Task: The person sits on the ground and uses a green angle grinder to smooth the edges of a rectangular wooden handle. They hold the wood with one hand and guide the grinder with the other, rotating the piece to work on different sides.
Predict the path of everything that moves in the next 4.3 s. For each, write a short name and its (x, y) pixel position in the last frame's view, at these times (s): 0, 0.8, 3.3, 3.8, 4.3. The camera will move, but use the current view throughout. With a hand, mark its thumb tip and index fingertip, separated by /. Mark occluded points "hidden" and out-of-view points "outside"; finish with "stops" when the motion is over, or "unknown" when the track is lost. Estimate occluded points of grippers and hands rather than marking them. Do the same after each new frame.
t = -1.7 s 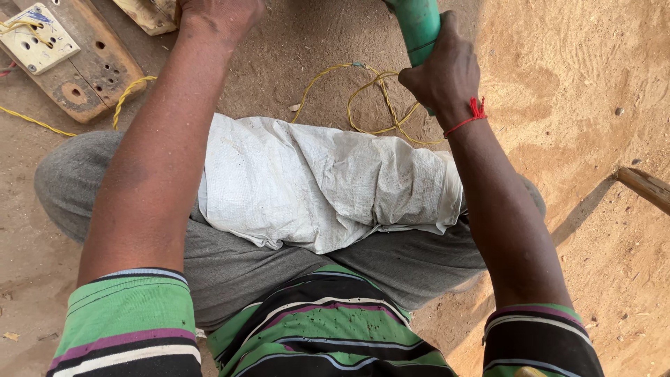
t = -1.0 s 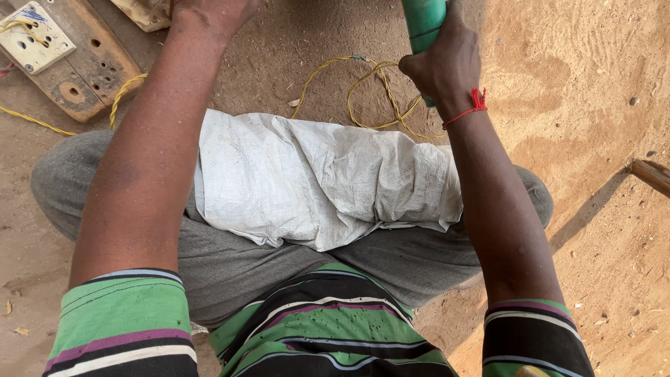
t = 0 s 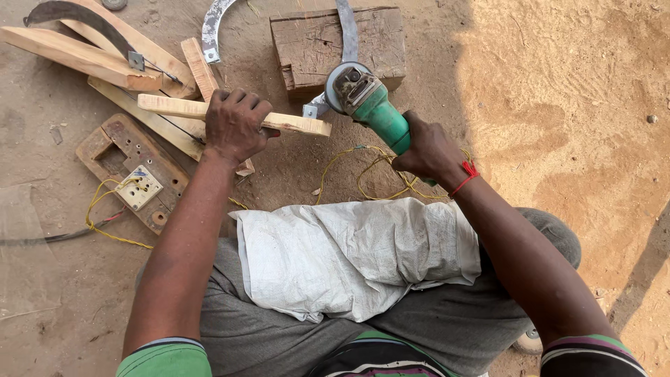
green angle grinder: (379, 113) (384, 47) (406, 75) (387, 89) (458, 89)
wooden handle with curved blade: (246, 116) (237, 103) hidden hidden (261, 106)
left hand: (275, 123)/(263, 115) (255, 109)/(255, 101) unknown
right hand: (398, 164)/(403, 130) (401, 94)/(411, 56) (401, 108)/(414, 66) (408, 132)/(414, 92) (448, 136)/(452, 114)

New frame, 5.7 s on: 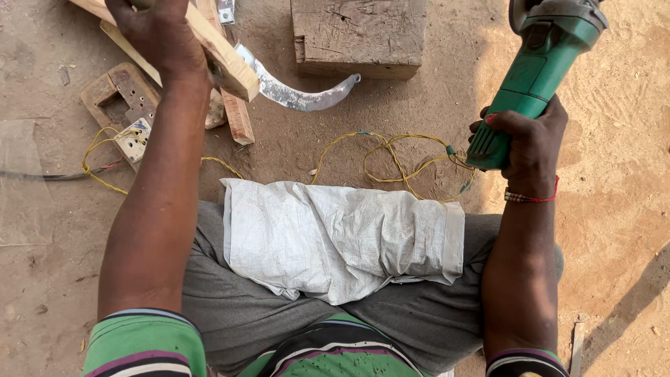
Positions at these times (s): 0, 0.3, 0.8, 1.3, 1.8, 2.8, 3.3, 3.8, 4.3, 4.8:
green angle grinder: (537, 69) (459, 72) (355, 103) (358, 98) (375, 89) (374, 109) (368, 111) (317, 121) (385, 85) (319, 130)
wooden handle with curved blade: (199, 34) (141, 51) (185, 57) (201, 64) (194, 64) hidden hidden (229, 84) (162, 51) (175, 60)
left hand: outside (182, 39)/(133, 33) (189, 38)/(150, 40) (191, 45)/(154, 47) (183, 37)/(156, 42) unknown
right hand: (497, 116)/(510, 92) (436, 131)/(452, 97) (354, 162)/(367, 106) (358, 155)/(372, 106) (378, 142)/(393, 97) (373, 165)/(391, 119) (378, 166)/(393, 124) (327, 182)/(343, 136) (379, 139)/(404, 104) (318, 191)/(337, 148)

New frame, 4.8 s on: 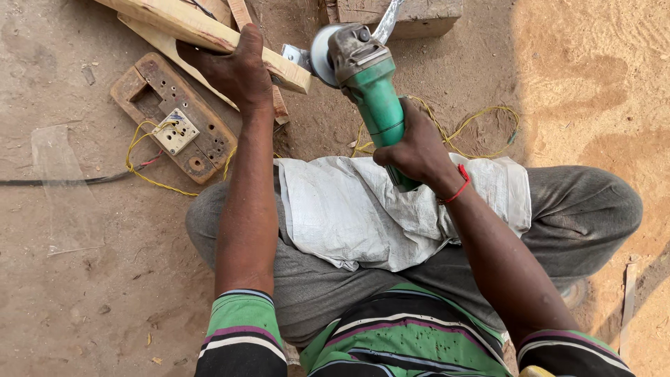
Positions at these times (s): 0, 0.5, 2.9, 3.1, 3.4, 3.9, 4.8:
green angle grinder: (374, 94) (420, 58) (403, 76) (439, 39) (388, 80) (416, 47) (430, 28)
wooden handle with curved blade: (222, 38) (200, 29) hidden hidden (229, 36) (212, 36) (223, 35)
right hand: (379, 156)/(391, 112) (417, 117)/(438, 78) (402, 133)/(416, 93) (428, 94)/(450, 55) (395, 138)/(408, 99) (418, 105)/(439, 69) (423, 79)/(445, 33)

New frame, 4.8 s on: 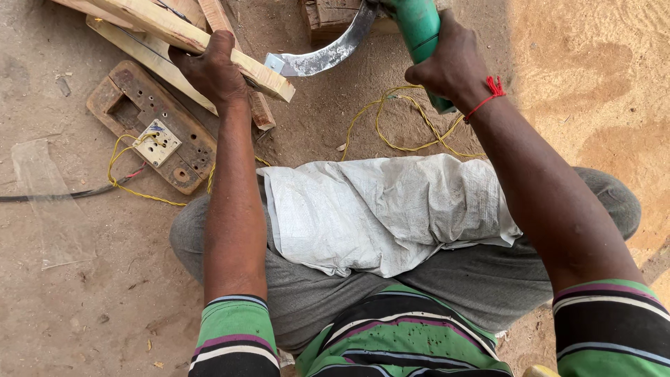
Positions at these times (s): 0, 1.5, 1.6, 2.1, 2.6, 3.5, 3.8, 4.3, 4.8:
green angle grinder: (418, 23) (383, 77) (365, 84) (427, 32) (425, 6) (390, 61) (387, 69) (375, 76) (406, 39)
wooden handle with curved blade: (197, 40) (273, 66) (267, 68) (226, 48) (200, 42) (255, 58) (267, 59) (259, 56) (221, 32)
left hand: (222, 36)/(185, 26) (240, 32)/(192, 27) (239, 33)/(190, 29) (222, 35)/(189, 28) (222, 35)/(193, 26) (242, 28)/(187, 21) (249, 25)/(200, 20) (253, 28)/(199, 21) (243, 35)/(179, 11)
right hand: (412, 78)/(434, 28) (385, 137)/(401, 92) (374, 146)/(388, 104) (424, 83)/(446, 35) (416, 45)/outside (394, 119)/(411, 80) (389, 129)/(406, 89) (378, 138)/(393, 95) (410, 103)/(430, 61)

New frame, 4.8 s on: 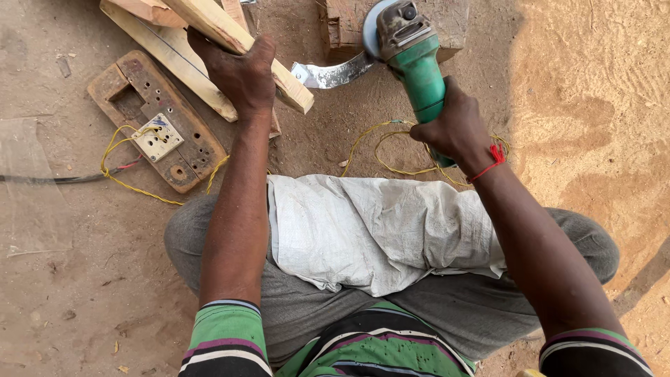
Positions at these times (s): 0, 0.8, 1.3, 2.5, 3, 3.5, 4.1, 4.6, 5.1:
green angle grinder: (418, 71) (411, 80) outside (610, 65) (511, 68) (462, 75) (457, 98) (460, 102) (463, 94)
wooden handle with curved blade: (241, 40) (215, 18) outside (357, 149) (369, 173) (373, 173) (366, 171) (364, 174) (371, 184)
left hand: (263, 46)/(202, 14) (263, 42)/(203, 5) (266, 29)/outside (378, 176)/(344, 96) (378, 193)/(363, 135) (387, 187)/(365, 130) (380, 185)/(363, 137) (380, 184)/(366, 143) (385, 200)/(362, 146)
right hand: (415, 131)/(437, 95) (413, 140)/(430, 99) (444, 54)/(464, 22) (561, 124)/(571, 94) (491, 121)/(507, 96) (470, 133)/(484, 83) (465, 150)/(474, 105) (461, 153)/(474, 106) (456, 144)/(474, 108)

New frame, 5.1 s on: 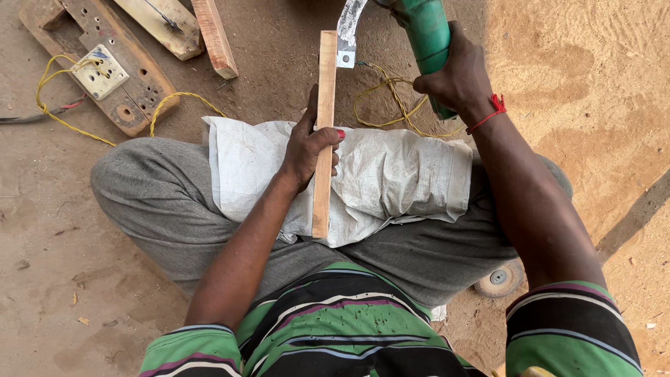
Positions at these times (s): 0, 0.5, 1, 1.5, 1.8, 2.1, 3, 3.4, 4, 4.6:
green angle grinder: (426, 29) (411, 37) (461, 12) (424, 14) (450, 21) (460, 29) (442, 42) (437, 46) (423, 46) (460, 38)
wooden handle with curved blade: (325, 124) (319, 138) (324, 142) (330, 141) (336, 142) (339, 137) (345, 135) stops
left hand: (337, 138)/(318, 85) (331, 145)/(325, 114) (341, 160)/(310, 106) (349, 166)/(309, 108) (354, 169)/(313, 106) (357, 165)/(312, 103) (362, 161)/(315, 99) stops
right hand: (419, 86)/(439, 47) (414, 91)/(433, 45) (437, 53)/(475, 15) (423, 66)/(447, 11) (436, 58)/(465, 9) (445, 59)/(471, 11) (431, 70)/(447, 32) (429, 67)/(444, 29) (432, 98)/(444, 44) (446, 64)/(465, 28)

